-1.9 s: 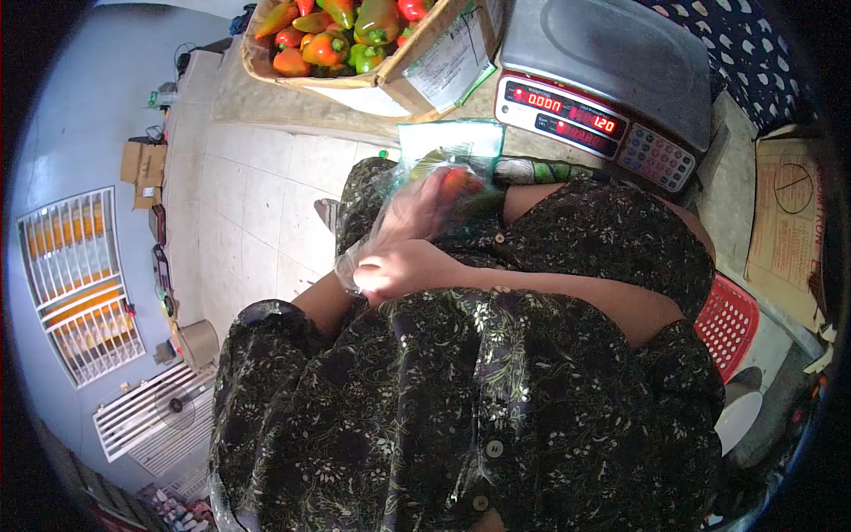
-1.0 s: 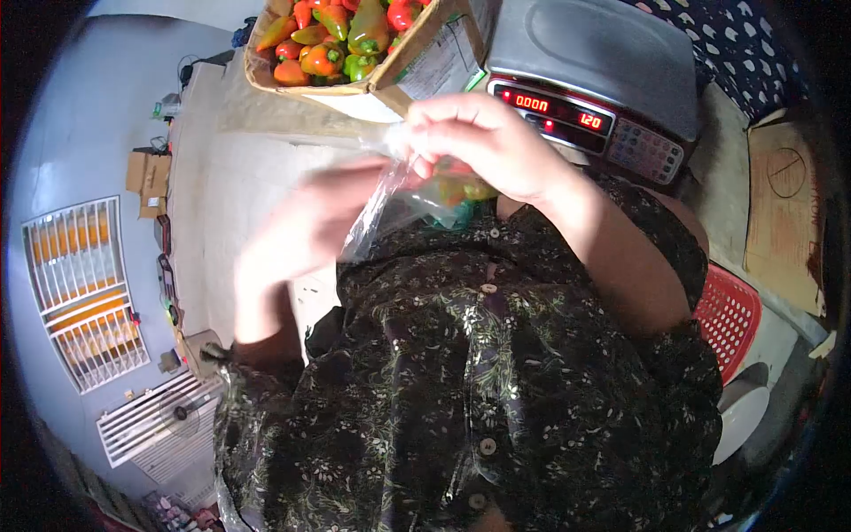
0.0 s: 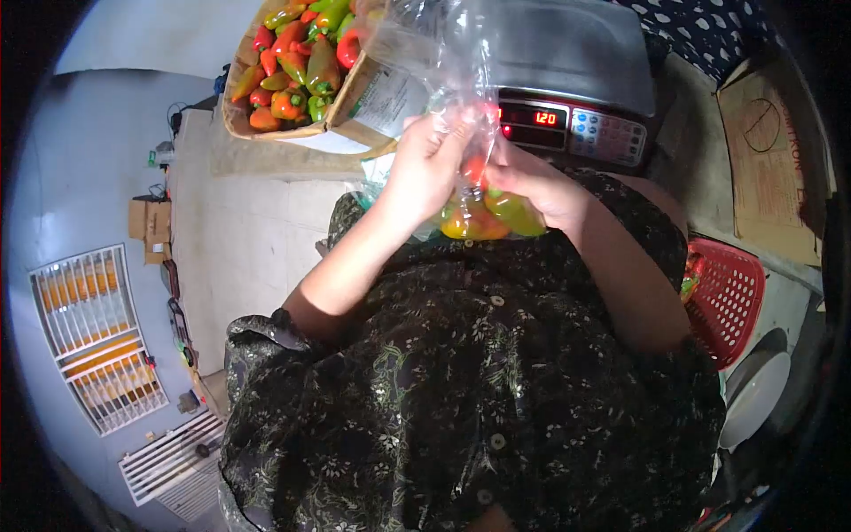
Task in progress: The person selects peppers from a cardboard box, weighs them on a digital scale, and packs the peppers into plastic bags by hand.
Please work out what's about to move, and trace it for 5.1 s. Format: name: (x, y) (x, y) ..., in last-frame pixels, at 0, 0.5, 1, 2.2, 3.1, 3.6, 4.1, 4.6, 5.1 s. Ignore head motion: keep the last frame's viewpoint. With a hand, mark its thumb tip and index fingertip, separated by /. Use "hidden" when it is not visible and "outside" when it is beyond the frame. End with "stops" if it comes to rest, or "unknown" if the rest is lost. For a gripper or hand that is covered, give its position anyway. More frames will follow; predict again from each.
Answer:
clear plastic bag of peppers: (484, 202) (511, 129) (525, 152) (545, 174) (516, 163) (510, 152) (515, 113) (511, 154) (516, 141)
left hand: (465, 120)/(482, 132) (487, 24)/(489, 18) (564, 55)/(552, 54) (554, 129)/(562, 139) (437, 69)/(503, 95) (537, 186)/(510, 102) (471, 139)/(455, 96) (477, 146)/(452, 93) (460, 167)/(478, 121)
right hand: (483, 167)/(453, 126) (537, 81)/(509, 84) (515, 105)/(494, 88) (543, 95)/(513, 98) (520, 103)/(509, 98) (525, 110)/(517, 109) (551, 92)/(530, 101) (538, 100)/(530, 109) (531, 104)/(522, 106)

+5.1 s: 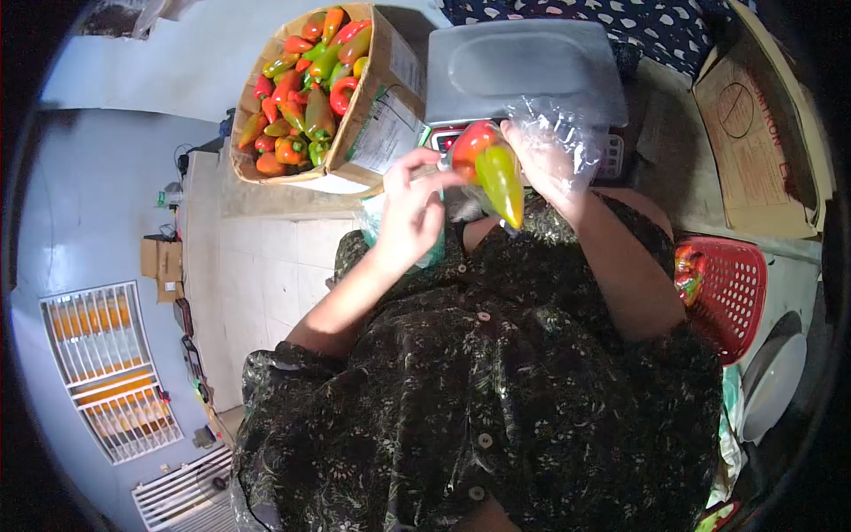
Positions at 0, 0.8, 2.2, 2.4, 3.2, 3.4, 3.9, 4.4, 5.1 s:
clear plastic bag of peppers: (488, 168) (510, 189) (483, 265) (472, 257) (443, 271) (446, 228) (424, 250) (446, 165) (456, 225)
left hand: (440, 197)/(449, 155) (472, 197)/(463, 155) (425, 224)/(422, 216) (433, 237)/(432, 226) (435, 218)/(438, 200) (429, 197)/(423, 198) (457, 210)/(455, 189) (418, 168)/(434, 184) (424, 197)/(414, 190)
right hand: (500, 133)/(494, 134) (490, 150)/(481, 164) (456, 229)/(440, 245) (452, 221)/(431, 222) (478, 175)/(444, 205) (453, 176)/(439, 179) (479, 165)/(446, 197) (425, 193)/(433, 154) (465, 149)/(442, 181)

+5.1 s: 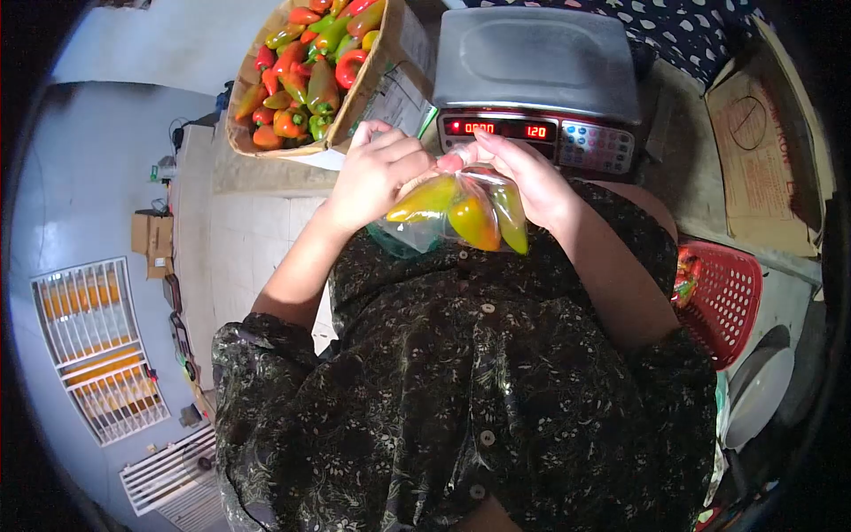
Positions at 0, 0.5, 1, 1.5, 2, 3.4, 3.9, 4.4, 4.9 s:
clear plastic bag of peppers: (465, 210) (471, 147) (475, 180) (458, 172) (460, 171) (474, 195) (483, 192) (482, 200) (492, 194)
left hand: (432, 178)/(422, 171) (445, 164)/(440, 146) (449, 202)/(438, 199) (450, 200)/(444, 192) (452, 192)/(443, 184) (455, 186)/(450, 179) (471, 185)/(475, 175) (487, 182)/(492, 175) (495, 187)/(498, 178)
right hand: (481, 131)/(453, 162) (443, 222)/(452, 171) (450, 249)/(459, 212) (459, 229)/(457, 192) (468, 220)/(462, 195) (461, 189)/(462, 177) (490, 179)/(494, 175) (490, 200)/(493, 198) (486, 167)/(488, 178)

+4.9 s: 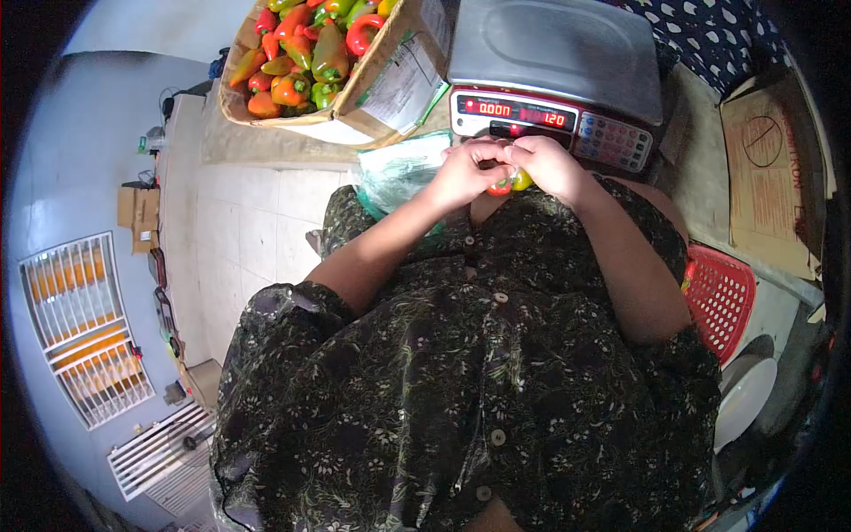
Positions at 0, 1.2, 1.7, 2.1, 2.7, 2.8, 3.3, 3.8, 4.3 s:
clear plastic bag of peppers: (507, 180) (491, 160) (500, 172) (487, 160) (482, 201) (479, 198) (507, 142) (499, 142) (461, 78)
left hand: (511, 173)/(515, 164) (479, 194)/(486, 185) (487, 211)/(494, 199) (477, 195)/(483, 186) (483, 190)/(497, 189) (482, 186)/(493, 182) (499, 182)/(496, 172) (488, 183)/(491, 178) (446, 53)/(449, 52)
right hand: (503, 151)/(503, 163) (499, 196)/(507, 209) (496, 203)/(499, 202) (487, 195)/(488, 208) (494, 183)/(496, 186) (492, 177)/(495, 179) (499, 174)/(501, 176) (501, 195)/(503, 199) (667, 122)/(676, 108)

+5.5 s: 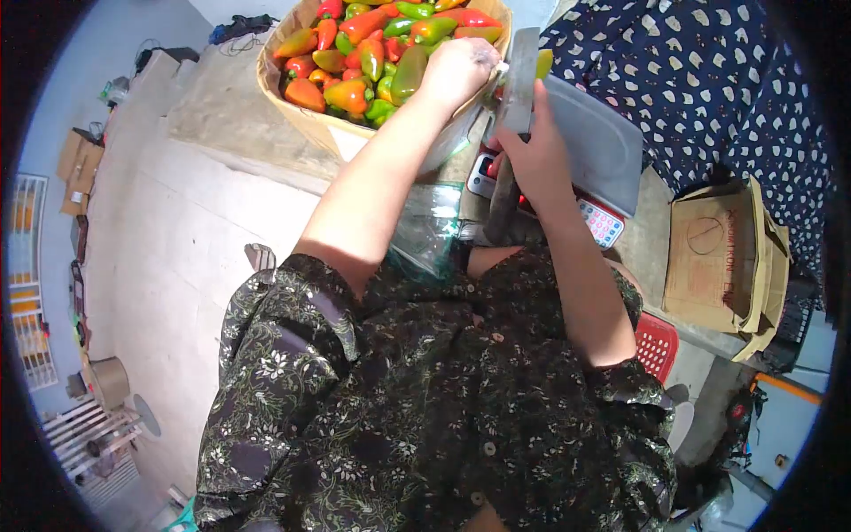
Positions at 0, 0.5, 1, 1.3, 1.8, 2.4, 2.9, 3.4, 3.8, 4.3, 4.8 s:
clear plastic bag of peppers: (532, 73) (532, 74) (530, 77) (538, 67) (534, 67) (543, 89) (551, 110) (529, 99) (656, 282) (614, 366) (606, 359)
kitchen knife with dark handle: (515, 126) (506, 123) (503, 146) (508, 133) (505, 123) (510, 90) (661, 249) (643, 238) (641, 242) stops
clear plastic scrap: hidden hidden hidden hidden hidden (482, 44) (497, 81) (508, 82) (678, 266) (655, 291) (634, 312)
left hand: (496, 58)/(494, 57) (497, 62)/(497, 63) (505, 64)/(492, 66) (499, 57)/(489, 62) (493, 61)/(489, 60) (481, 42)/(490, 43) (503, 69)/(507, 61) (535, 114)/(521, 88) (689, 266)/(698, 246) unknown
right hand: (502, 132)/(537, 91) (498, 122)/(530, 82) (499, 121)/(518, 71) (486, 87)/(499, 64) (492, 84)/(517, 50) (509, 103)/(521, 61) (656, 251)/(660, 245) (637, 250)/(653, 240) (691, 284)/(676, 255) (634, 370)/(625, 362) (621, 368)/(622, 373)

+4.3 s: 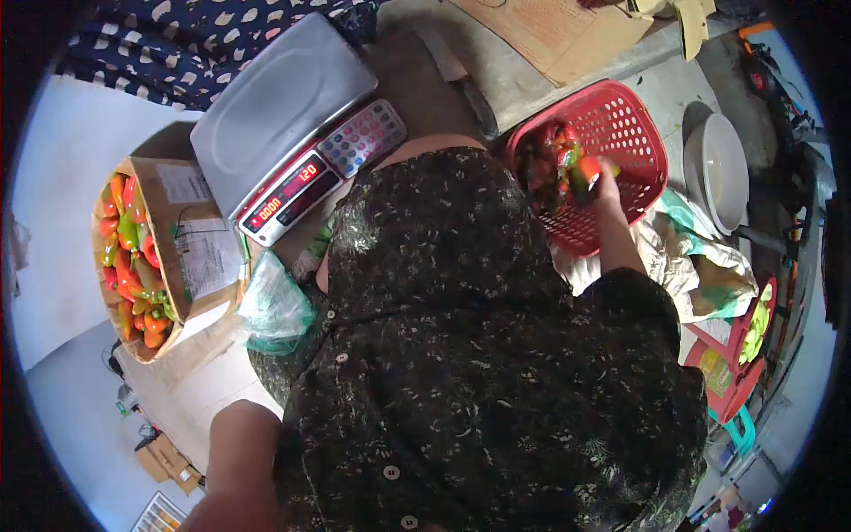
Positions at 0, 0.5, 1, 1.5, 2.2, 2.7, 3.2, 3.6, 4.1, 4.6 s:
clear plastic bag of peppers: (580, 173) (568, 172) (558, 152) stops
clear plastic scrap: (273, 260) (319, 274) (357, 284) hidden hidden hidden hidden hidden hidden hidden
handful of red and green peppers: hidden hidden hidden (107, 240) (107, 240) (107, 240) (107, 240) (110, 222) (88, 242) (232, 198)
right hand: (600, 156)/(586, 157) (589, 166)/(597, 167) (354, 268)/(345, 253) outside (304, 298)/(302, 291) (300, 299)/(303, 292) (303, 294)/(305, 288) (296, 296)/(299, 289) (296, 299)/(301, 294) (221, 196)/(215, 201)

